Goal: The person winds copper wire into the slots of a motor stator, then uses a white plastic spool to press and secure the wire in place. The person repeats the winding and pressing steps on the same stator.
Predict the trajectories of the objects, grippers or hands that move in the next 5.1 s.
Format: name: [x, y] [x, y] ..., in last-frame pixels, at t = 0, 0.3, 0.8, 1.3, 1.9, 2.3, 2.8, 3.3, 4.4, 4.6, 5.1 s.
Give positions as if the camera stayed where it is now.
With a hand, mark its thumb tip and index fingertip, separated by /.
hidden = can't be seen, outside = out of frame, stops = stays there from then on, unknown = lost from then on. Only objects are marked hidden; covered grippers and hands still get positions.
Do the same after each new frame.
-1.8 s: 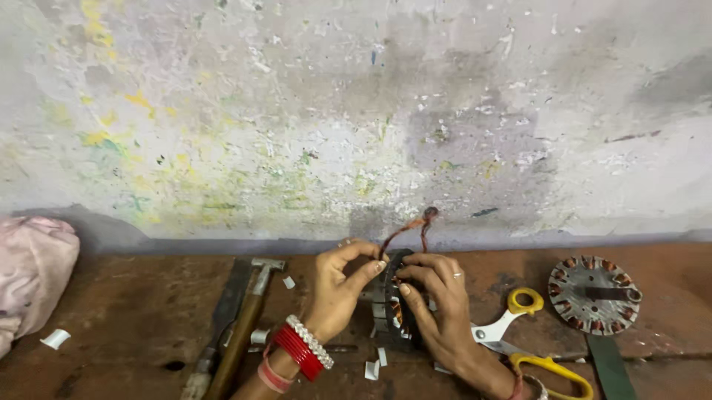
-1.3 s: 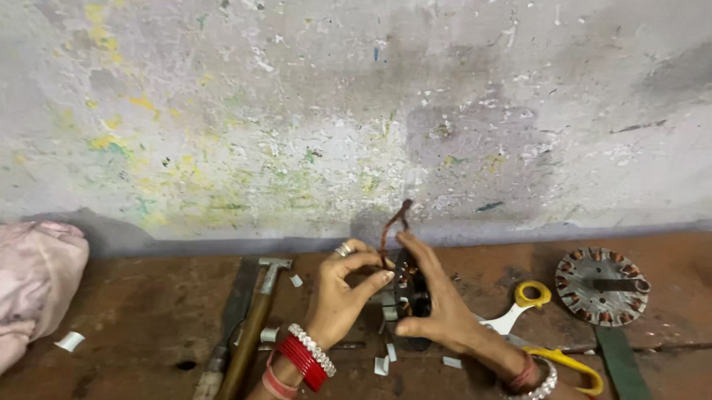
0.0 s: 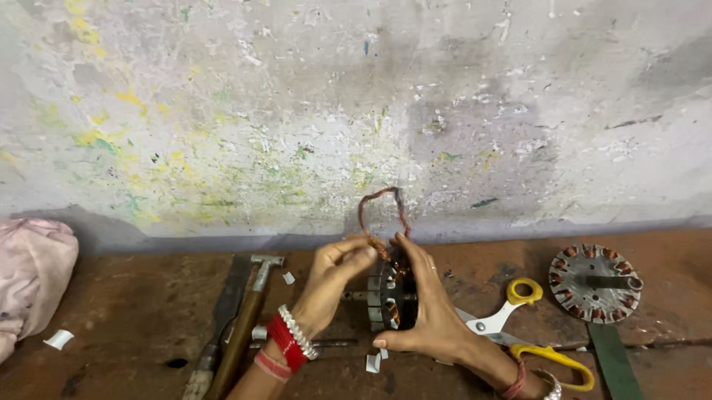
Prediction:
copper wire coil: [385, 192] [389, 194] [381, 192] [379, 193] [362, 206] [371, 207] [369, 206] [373, 207] stops
left hand: [371, 254]/[378, 248] [393, 257]/[391, 251] [376, 244]/[382, 248] [382, 249]/[385, 252] [328, 238]/[332, 244] [338, 237]/[349, 241] [365, 260]/[373, 250] [363, 291]/[366, 277] [372, 292]/[373, 289] [371, 290]/[372, 284] [366, 289]/[366, 282]
right hand: [376, 340]/[404, 234] [378, 341]/[403, 238] [377, 342]/[401, 239] [376, 341]/[402, 238] [377, 341]/[402, 238] [374, 343]/[399, 243] [391, 300]/[416, 240] [398, 295]/[397, 275] [415, 280]/[416, 272] [400, 300]/[397, 277] [402, 291]/[404, 282]

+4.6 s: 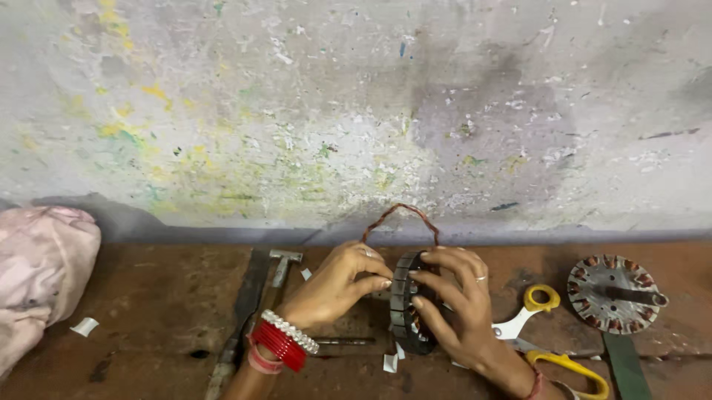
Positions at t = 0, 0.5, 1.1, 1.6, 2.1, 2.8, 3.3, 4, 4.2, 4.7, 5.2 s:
copper wire coil: [397, 207] [394, 208] [393, 210] [433, 201] [421, 230] [382, 221] [399, 233] [385, 223] [373, 220] [394, 193] [406, 178]
left hand: [389, 286]/[390, 280] [383, 285]/[383, 277] [384, 261]/[383, 251] [395, 251]/[365, 226] [409, 265]/[414, 253] [389, 251]/[393, 248] [383, 258]/[391, 253] [362, 239]/[362, 224] [330, 207]/[346, 203] [350, 175]/[387, 185] [335, 175]/[368, 188]
right hand: [419, 298]/[418, 275] [420, 289]/[423, 279] [436, 272]/[435, 259] [459, 248]/[447, 249] [441, 257]/[438, 252] [393, 231]/[394, 232] [445, 260]/[426, 250] [433, 283]/[435, 273] [431, 281]/[437, 274] [423, 227]/[437, 187] [463, 178]/[460, 198]

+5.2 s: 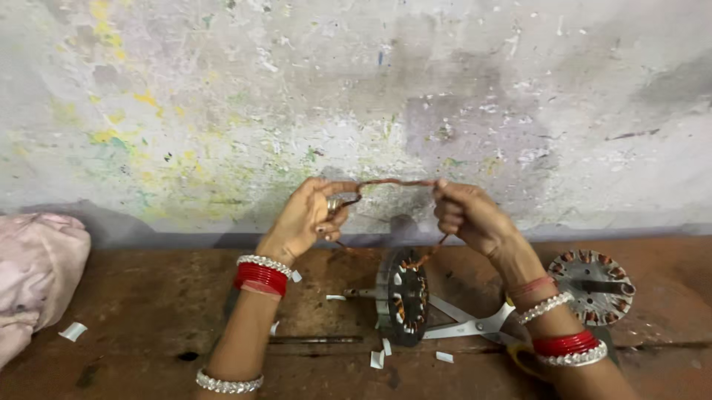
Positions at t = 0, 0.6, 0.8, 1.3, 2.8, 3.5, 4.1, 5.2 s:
copper wire coil: [392, 181] [389, 204] [390, 206] [396, 174] [430, 178] [429, 179] [427, 184] [432, 173]
left hand: [326, 179]/[357, 191] [339, 196]/[341, 212] [341, 200]/[343, 217] [336, 180]/[346, 171] [380, 215]/[362, 170] [385, 254]/[384, 256] [379, 245]/[382, 238] [393, 224]/[388, 226]
right hand: [444, 180]/[442, 199] [445, 203]/[465, 216] [443, 206]/[461, 218] [452, 178]/[462, 163] [387, 245]/[384, 243] [402, 237]/[407, 241] [412, 275]/[414, 273] [409, 281]/[414, 285]

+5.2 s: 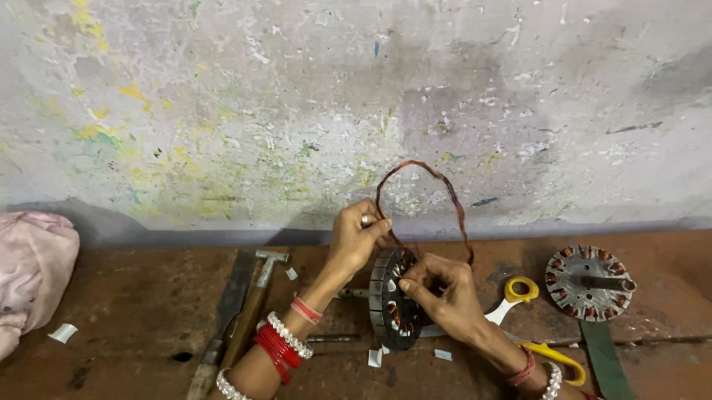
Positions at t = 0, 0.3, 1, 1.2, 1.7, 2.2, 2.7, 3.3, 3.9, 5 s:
copper wire coil: [428, 169] [436, 162] [441, 158] [429, 159] [425, 160] [423, 164] [403, 177] [401, 177] [394, 178] [398, 172]
left hand: [389, 222]/[383, 225] [397, 234]/[400, 224] [394, 224]/[397, 227] [385, 217]/[390, 221] [400, 234]/[396, 222] [392, 227]/[388, 224] [356, 238]/[362, 220] [373, 255]/[376, 254] [368, 242]/[368, 238] [374, 244]/[377, 246]

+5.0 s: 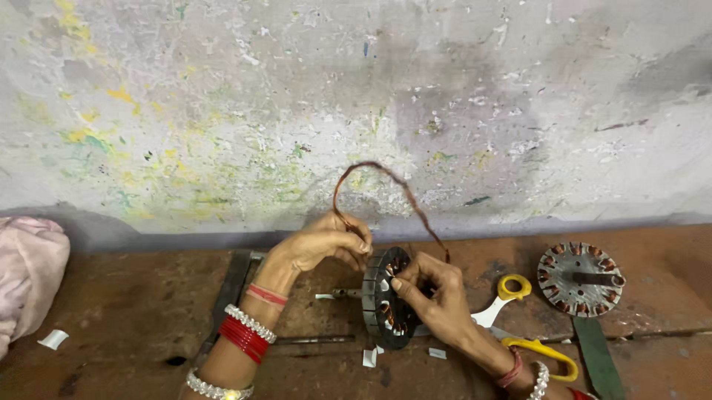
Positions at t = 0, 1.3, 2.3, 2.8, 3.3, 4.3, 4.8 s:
copper wire coil: [389, 173] [384, 174] [382, 224] [375, 220] [375, 211] [375, 223] [376, 236]
left hand: [366, 245]/[369, 247] [362, 242]/[357, 229] [375, 212]/[370, 207] [391, 244]/[398, 237] [396, 231]/[396, 238] [378, 231]/[378, 244] [329, 235]/[320, 243]

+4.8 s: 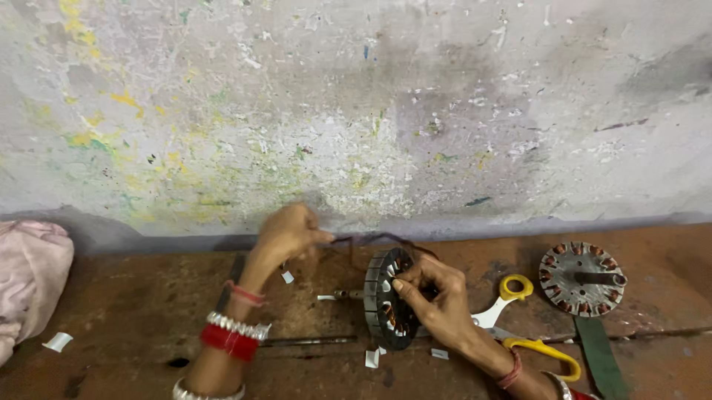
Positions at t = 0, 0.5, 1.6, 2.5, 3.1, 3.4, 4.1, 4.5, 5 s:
copper wire coil: [376, 237] [395, 237] [374, 231] [449, 188] [472, 177] [610, 161] hidden hidden hidden
left hand: [330, 237]/[320, 245] [359, 277]/[389, 240] [349, 222]/[353, 220] [403, 230]/[416, 180] [411, 281]/[414, 247] [409, 276]/[419, 242] [402, 244]/[406, 227] [392, 251]/[400, 252] [392, 254]/[398, 250]
right hand: [399, 281]/[406, 285] [398, 283]/[398, 258] [407, 270]/[408, 261] [490, 218]/[477, 220] [553, 187]/[543, 188] [658, 213]/[649, 211] [682, 331]/[688, 325] [648, 327]/[668, 317] [411, 311]/[431, 242]

